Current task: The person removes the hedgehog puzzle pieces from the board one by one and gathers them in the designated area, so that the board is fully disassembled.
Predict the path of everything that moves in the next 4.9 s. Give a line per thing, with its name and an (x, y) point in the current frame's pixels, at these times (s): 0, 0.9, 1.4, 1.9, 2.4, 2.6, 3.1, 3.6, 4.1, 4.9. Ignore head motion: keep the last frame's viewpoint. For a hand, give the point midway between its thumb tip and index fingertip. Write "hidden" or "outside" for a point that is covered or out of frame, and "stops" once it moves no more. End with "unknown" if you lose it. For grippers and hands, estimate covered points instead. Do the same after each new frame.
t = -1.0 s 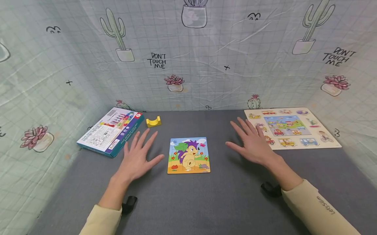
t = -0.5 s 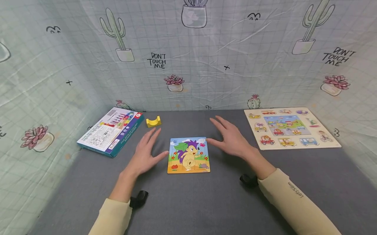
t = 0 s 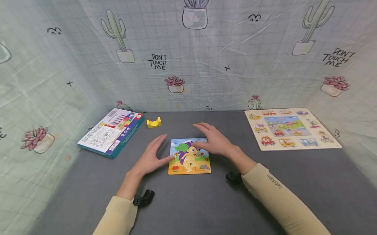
left hand: (169, 146) (172, 151) (172, 154) unknown
right hand: (191, 135) (178, 142) (175, 145) (174, 146) (175, 147) (175, 147) (175, 147) (174, 146) (173, 145) (174, 141)

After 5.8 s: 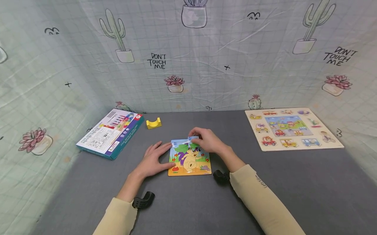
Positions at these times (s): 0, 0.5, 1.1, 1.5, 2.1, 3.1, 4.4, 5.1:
blue corner puzzle piece with green leaf: (194, 142) (209, 139) (215, 138) (214, 138) (215, 139) hidden (215, 139) (215, 139)
right hand: (189, 139) (205, 136) (212, 134) (211, 135) (211, 135) (193, 133) (186, 148) (185, 147)

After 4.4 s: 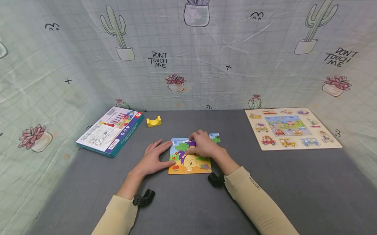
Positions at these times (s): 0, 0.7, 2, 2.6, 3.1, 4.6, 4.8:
green and purple puzzle piece: (189, 145) (190, 144) (190, 140) (197, 136) (210, 136) (227, 137) (227, 137)
right hand: (186, 147) (185, 146) (187, 138) (196, 134) (208, 133) (227, 137) (227, 137)

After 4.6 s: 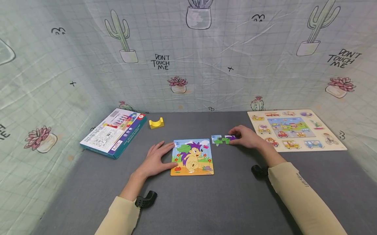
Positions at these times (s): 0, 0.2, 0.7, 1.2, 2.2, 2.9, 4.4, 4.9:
blue and purple corner puzzle piece with pink butterfly: (203, 146) (203, 146) (203, 146) (203, 146) (204, 145) (203, 145) (204, 143) (210, 142)
right hand: (229, 138) (229, 139) (228, 137) (212, 137) (198, 146) (198, 147) (200, 140) (208, 139)

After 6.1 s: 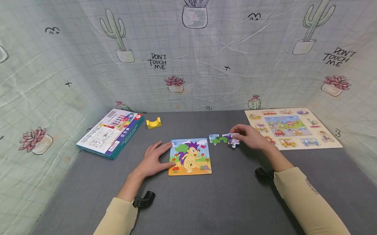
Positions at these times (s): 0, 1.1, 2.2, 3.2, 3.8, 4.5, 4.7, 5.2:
blue and purple corner puzzle piece with pink butterfly: (234, 139) (243, 137) stops
right hand: (231, 135) (240, 133) (238, 135) (235, 135) (214, 134) (185, 143) (180, 145) (175, 151)

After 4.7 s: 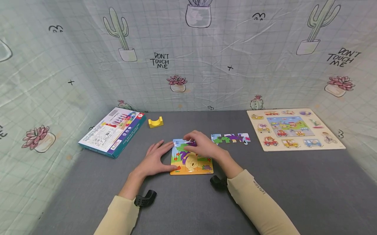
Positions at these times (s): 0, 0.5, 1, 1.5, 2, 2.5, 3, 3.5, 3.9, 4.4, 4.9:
puzzle piece with red flower and purple spikes: (180, 156) (180, 156) (180, 155) (180, 155) (180, 155) (180, 155) (180, 154) (180, 155) (180, 154) (181, 153) (186, 150)
right hand: (182, 145) (177, 151) (178, 155) (177, 156) (177, 156) (177, 156) (178, 155) (178, 154) (178, 153) (179, 151) (183, 148)

